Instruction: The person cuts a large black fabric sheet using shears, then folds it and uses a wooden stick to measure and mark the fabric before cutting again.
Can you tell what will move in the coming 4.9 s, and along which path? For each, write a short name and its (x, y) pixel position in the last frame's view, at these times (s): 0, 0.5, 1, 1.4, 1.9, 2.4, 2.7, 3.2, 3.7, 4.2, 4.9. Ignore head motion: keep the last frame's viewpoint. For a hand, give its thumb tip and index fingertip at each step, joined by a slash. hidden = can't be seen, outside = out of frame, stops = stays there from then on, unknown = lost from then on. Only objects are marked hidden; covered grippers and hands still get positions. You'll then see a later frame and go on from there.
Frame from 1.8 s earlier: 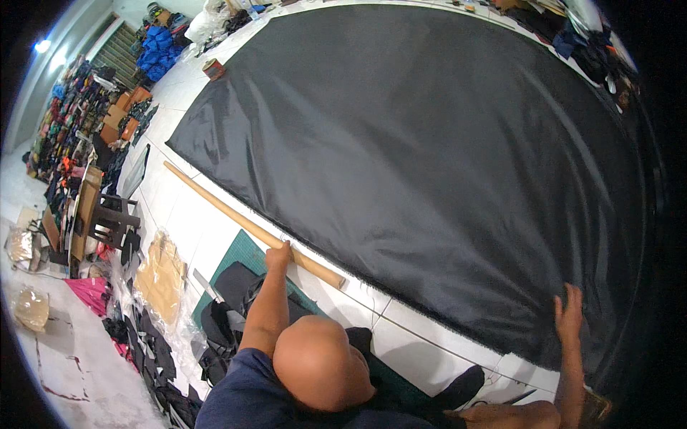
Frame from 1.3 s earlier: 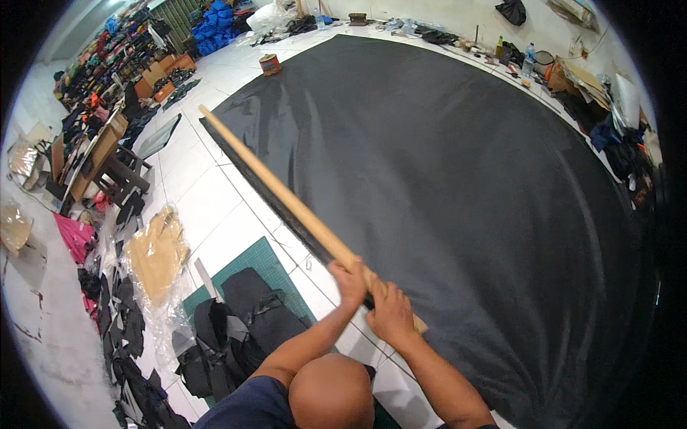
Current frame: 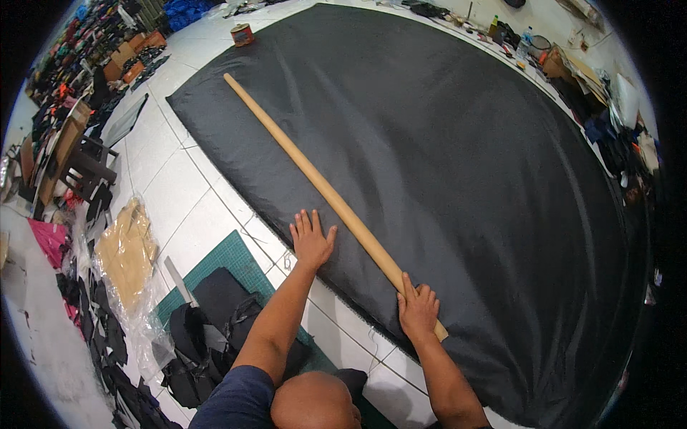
long tan stick-like tube: (331, 196) (413, 189) (507, 205) (562, 238) (562, 226) (342, 219) (288, 237) (333, 125) (225, 138) (355, 92) (387, 63)
left hand: (334, 228)/(312, 211) (354, 249)/(333, 224) unknown
right hand: (400, 298)/(406, 276) (447, 312)/(460, 293) (499, 336)/(514, 324) (531, 343)/(545, 335) (521, 338)/(535, 330) (415, 324)/(416, 304) (382, 318)/(380, 296) (402, 212)/(401, 188) (285, 190)/(283, 173) (444, 145)/(441, 132) (437, 125)/(438, 115)

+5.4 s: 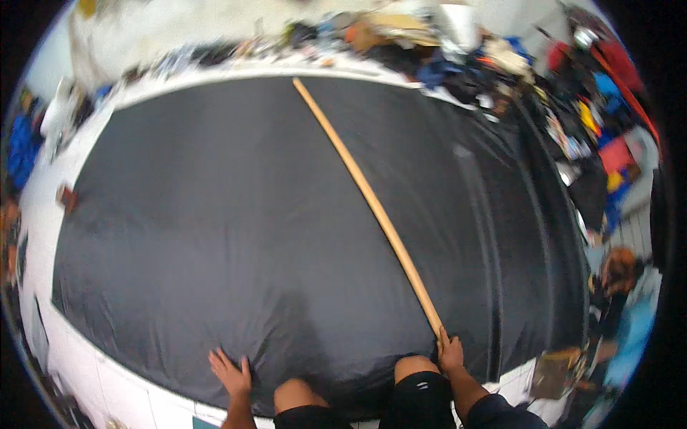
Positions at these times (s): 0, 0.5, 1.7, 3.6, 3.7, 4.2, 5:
long tan stick-like tube: (378, 209) (519, 250) (304, 422) (268, 428) stops
black-handled shears: (496, 406) (496, 406) (496, 406) (496, 406) (496, 406) (477, 414) (433, 412)
left hand: (246, 360)/(218, 350) (261, 397)/(238, 389) (269, 414)/(272, 416) (430, 401)/(436, 382) (439, 401)/(445, 384) (441, 399)/(448, 388) (442, 403)/(450, 390)
right hand: (439, 345)/(443, 329) (495, 342)/(505, 329) (397, 426)/(384, 419) outside outside outside (442, 425)/(443, 426)

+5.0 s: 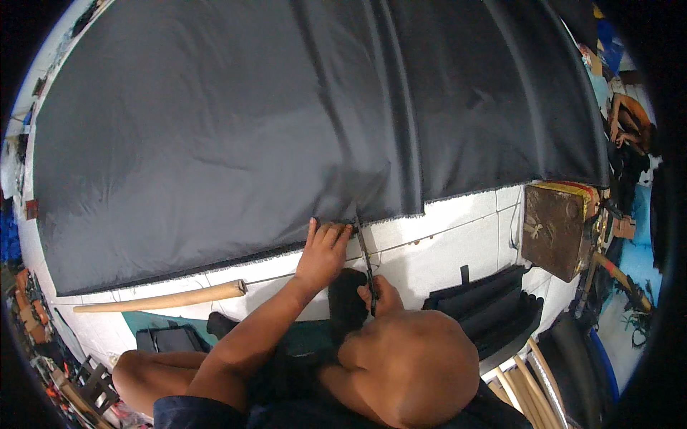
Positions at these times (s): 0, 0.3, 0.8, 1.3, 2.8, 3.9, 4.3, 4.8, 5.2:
black-handled shears: (367, 266) (368, 266) (367, 265) (367, 260) (352, 208) (334, 154) (327, 133) (319, 106) (302, 45)
left hand: (340, 250)/(347, 226) (341, 251)/(348, 227) (342, 253)/(349, 227) (343, 254)/(350, 227) (345, 261)/(347, 231) (363, 262)/(355, 226) (364, 263)/(355, 230) (364, 265)/(360, 229) (359, 270)/(363, 232)
right hand: (357, 290)/(368, 291) (357, 293)/(370, 293) (357, 290)/(370, 292) (359, 288)/(371, 292) (346, 232)/(360, 242) (328, 172)/(338, 193) (316, 145)/(327, 166) (307, 106)/(318, 131) (286, 36)/(300, 58)

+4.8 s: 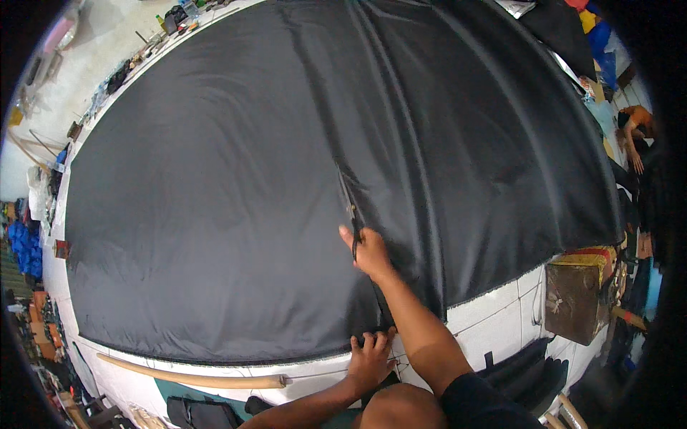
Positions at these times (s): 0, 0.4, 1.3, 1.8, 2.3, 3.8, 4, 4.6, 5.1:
black-handled shears: (352, 212) (328, 144) (321, 106) (320, 103) (299, 46) (284, 9) (280, 4) outside (385, 130)
left hand: (395, 361)/(391, 331) (390, 364)/(395, 333) (346, 195)/(318, 165) (355, 216)/(328, 187) (358, 218)/(331, 191) (294, 76)/(278, 67) (295, 79)/(279, 70) (299, 78)/(283, 72) (298, 66)/(281, 60)
right hand: (342, 225)/(353, 245) (318, 151)/(333, 173) (314, 127)/(328, 146) (314, 126)/(329, 144) (297, 65)/(311, 77) (285, 25)/(294, 32) (280, 17)/(289, 24) (283, 6)/(290, 13) (377, 142)/(395, 130)

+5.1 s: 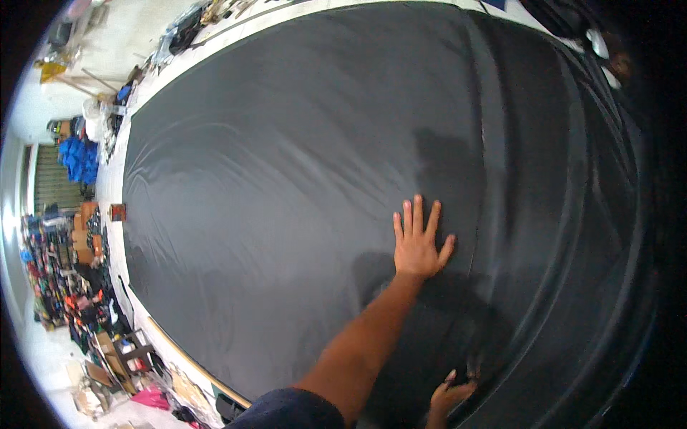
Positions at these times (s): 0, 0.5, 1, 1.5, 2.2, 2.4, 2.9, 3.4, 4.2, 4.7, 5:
black-handled shears: (472, 368) (474, 359) outside outside outside stops
large black fabric sheet: (547, 225) (547, 225) (547, 225) (547, 225) (554, 388) (578, 425) hidden hidden hidden hidden hidden
left hand: (451, 236)/(434, 201) (434, 341)/(448, 317) (255, 394)/(254, 389) outside outside outside unknown
right hand: (459, 371)/(479, 370) (457, 358)/(478, 358) outside outside/(413, 428) outside unknown

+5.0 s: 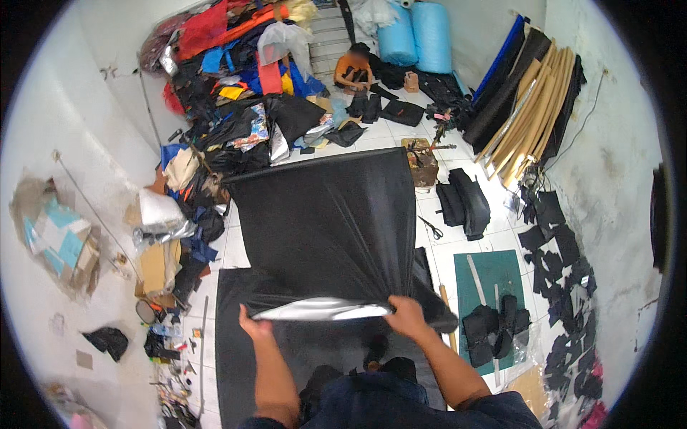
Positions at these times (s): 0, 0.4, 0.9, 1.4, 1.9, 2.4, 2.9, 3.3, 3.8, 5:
large black fabric sheet: (327, 236) (283, 291) (302, 368) outside outside hidden outside outside hidden hidden
left hand: (242, 305)/(250, 297) (234, 313)/(242, 309) (258, 411)/(257, 404) outside outside outside outside unknown
right hand: (383, 316)/(389, 307) (381, 328)/(390, 316) (396, 413)/(402, 403) outside outside outside outside unknown

